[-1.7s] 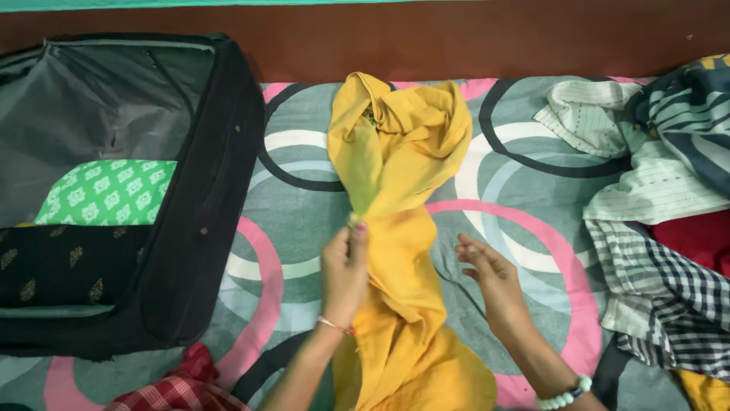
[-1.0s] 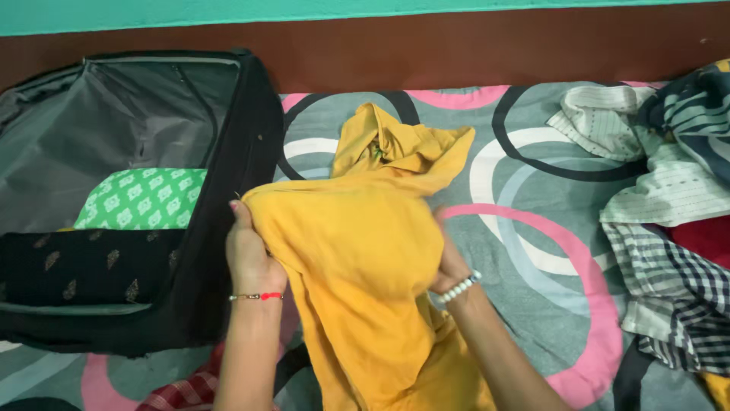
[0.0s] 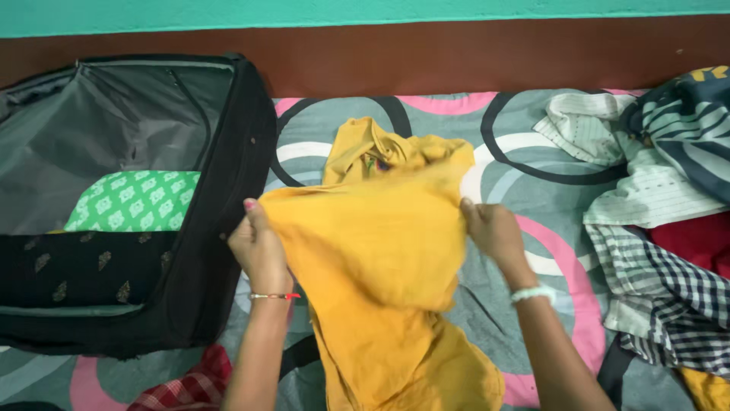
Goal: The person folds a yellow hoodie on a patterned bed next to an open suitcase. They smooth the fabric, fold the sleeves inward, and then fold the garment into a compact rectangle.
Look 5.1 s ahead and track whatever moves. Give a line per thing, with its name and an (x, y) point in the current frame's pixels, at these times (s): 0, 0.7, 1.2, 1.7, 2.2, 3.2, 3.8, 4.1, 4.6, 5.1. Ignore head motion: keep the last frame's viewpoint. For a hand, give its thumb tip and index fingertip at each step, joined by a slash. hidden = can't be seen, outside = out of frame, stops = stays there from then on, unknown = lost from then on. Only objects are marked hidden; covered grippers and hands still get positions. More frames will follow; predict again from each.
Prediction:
yellow hoodie: (382, 257) (389, 261) (425, 153) (449, 108) (419, 173) (410, 249) (408, 256) (410, 267) (410, 273) (421, 292)
left hand: (252, 202)/(279, 225) (298, 228)/(319, 215) outside outside outside (352, 355)/(336, 347) (344, 370)/(336, 365) (337, 390)/(343, 378) (342, 388)/(349, 367) outside/(347, 404)
right hand: (492, 181)/(457, 191) (451, 203)/(434, 204) outside outside outside (487, 338)/(497, 342) (500, 351)/(510, 339) (521, 379)/(514, 376) (518, 395)/(512, 387) (516, 402)/(508, 388)

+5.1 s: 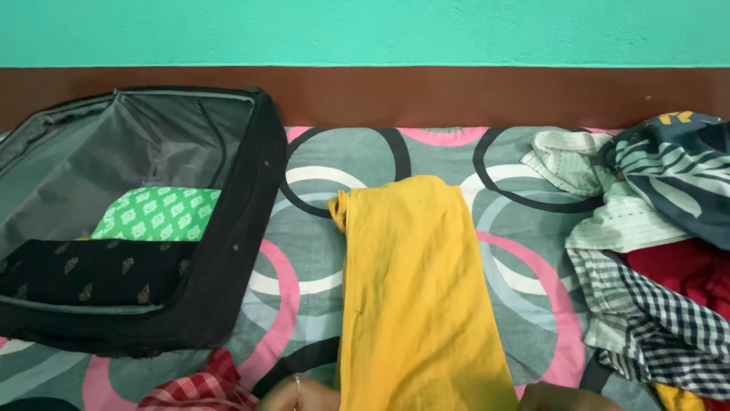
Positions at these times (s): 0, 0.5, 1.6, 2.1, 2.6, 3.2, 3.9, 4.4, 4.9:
yellow hoodie: (416, 299) (405, 279) (406, 268) (409, 268) (409, 267) (410, 259) (410, 258) (409, 260) (404, 256)
left hand: outside/(345, 401) (328, 216)/(333, 236) (334, 192)/(310, 192) (341, 215)/(321, 211) (321, 211)/(326, 211) (330, 211)/(331, 209) (331, 211)/(331, 208) (331, 209)/(333, 208) (330, 199)/(332, 198)
right hand: (504, 403)/(497, 390) (476, 228)/(483, 225) (440, 201)/(469, 179) (374, 219)/(380, 198) (355, 202)/(360, 178) (367, 187)/(368, 169) (386, 202)/(379, 195) (377, 199)/(382, 179) (448, 210)/(445, 207)

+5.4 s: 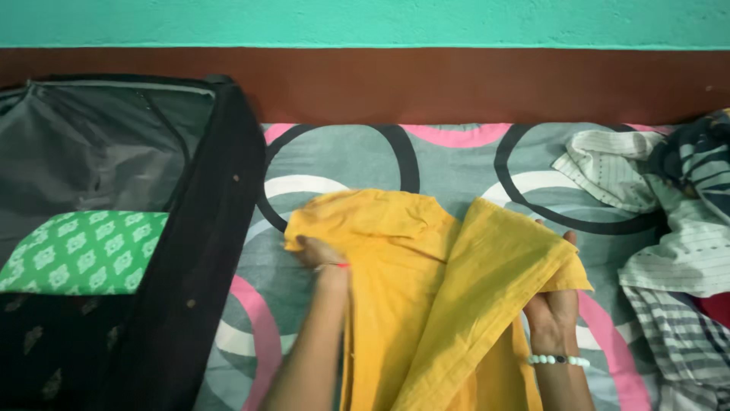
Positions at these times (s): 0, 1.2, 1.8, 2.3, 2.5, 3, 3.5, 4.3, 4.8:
yellow hoodie: (433, 308) (428, 291) (423, 294) (434, 300) (437, 301) (428, 303) (431, 300) (429, 294) (420, 297)
left hand: (305, 226)/(312, 223) (351, 213)/(348, 208) (317, 213)/(287, 223) (366, 214)/(359, 190) (409, 274)/(420, 243) (409, 261)/(404, 220) (384, 229)/(342, 202) (357, 192)/(343, 174) (413, 233)/(412, 198)
right hand: (575, 240)/(538, 225) (530, 223)/(500, 203) (523, 225)/(498, 207) (549, 226)/(520, 206) (547, 225)/(517, 205) (512, 212)/(496, 192) (398, 195)/(397, 177) (459, 191)/(464, 190) (402, 234)/(411, 204)

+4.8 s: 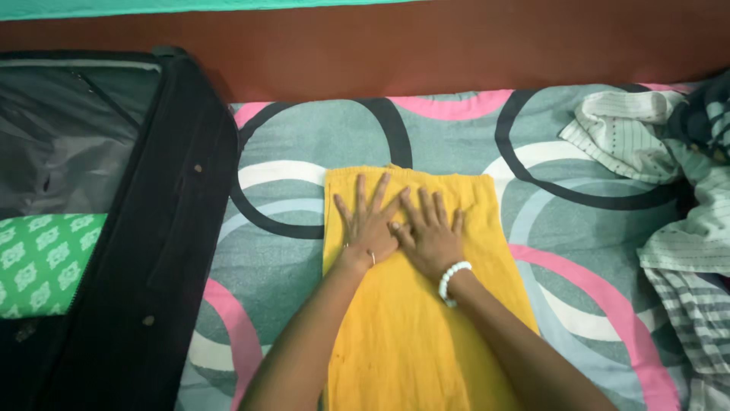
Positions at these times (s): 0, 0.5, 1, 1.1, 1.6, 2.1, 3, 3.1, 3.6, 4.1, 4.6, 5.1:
yellow hoodie: (416, 297) (431, 297) (422, 312) (421, 316) (429, 337) (427, 371) (440, 397) outside (455, 410) (438, 410) (435, 386) outside
left hand: (406, 225)/(404, 186) (392, 189)/(370, 155) (408, 269)/(399, 236) (400, 266)/(390, 234) (414, 295)/(391, 257) (374, 352)/(341, 310) outside outside outside outside outside outside
right hand: (393, 227)/(403, 193) (472, 190)/(488, 169) (416, 274)/(428, 241) (436, 273)/(450, 239) (433, 290)/(444, 256) (513, 331)/(546, 299) outside outside outside outside outside/(488, 395) outside

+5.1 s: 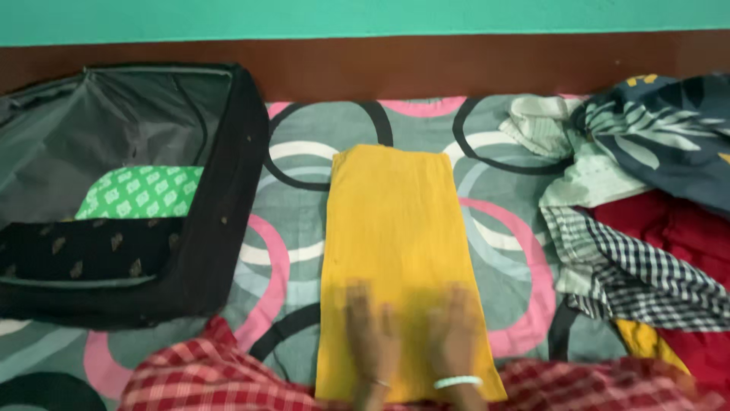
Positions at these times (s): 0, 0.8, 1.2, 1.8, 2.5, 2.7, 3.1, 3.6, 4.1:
yellow hoodie: (399, 274) (400, 275) (398, 273) (395, 264) (398, 246) (397, 241) (393, 242) (395, 241) (405, 242)
left hand: (388, 305)/(364, 285) (367, 344)/(329, 322) (400, 290)/(390, 272) (347, 269)/(309, 261) (375, 220)/(361, 199) (365, 209)/(346, 190) (387, 200)/(389, 181) (387, 174)/(379, 153) (382, 178)/(366, 158)
right hand: (435, 313)/(454, 288) (466, 347)/(488, 324) (413, 292)/(425, 269) (469, 281)/(496, 266) (436, 223)/(448, 207) (448, 214)/(467, 197) (386, 202)/(389, 183) (404, 170)/(411, 156) (405, 182)/(420, 168)

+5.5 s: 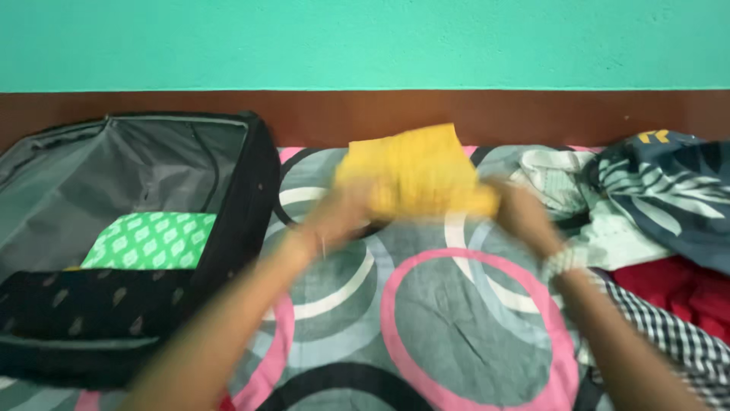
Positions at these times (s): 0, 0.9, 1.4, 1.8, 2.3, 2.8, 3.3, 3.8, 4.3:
yellow hoodie: (411, 174) (409, 288) (415, 288) (412, 287) (409, 281) (411, 287) stops
left hand: (371, 214)/(388, 187) (400, 351)/(379, 342) (409, 336)/(389, 306) (391, 320)/(357, 295) (386, 296)/(370, 271) (367, 301)/(328, 287) (347, 313)/(329, 308) (409, 365)/(407, 375) (420, 359)/(418, 364)
right hand: (486, 206)/(481, 176) (456, 320)/(460, 313) (423, 332)/(439, 307) (471, 318)/(506, 310) (414, 303)/(427, 277) (450, 311)/(472, 290) (466, 325)/(492, 300) (469, 338)/(504, 322) (463, 348)/(478, 352)

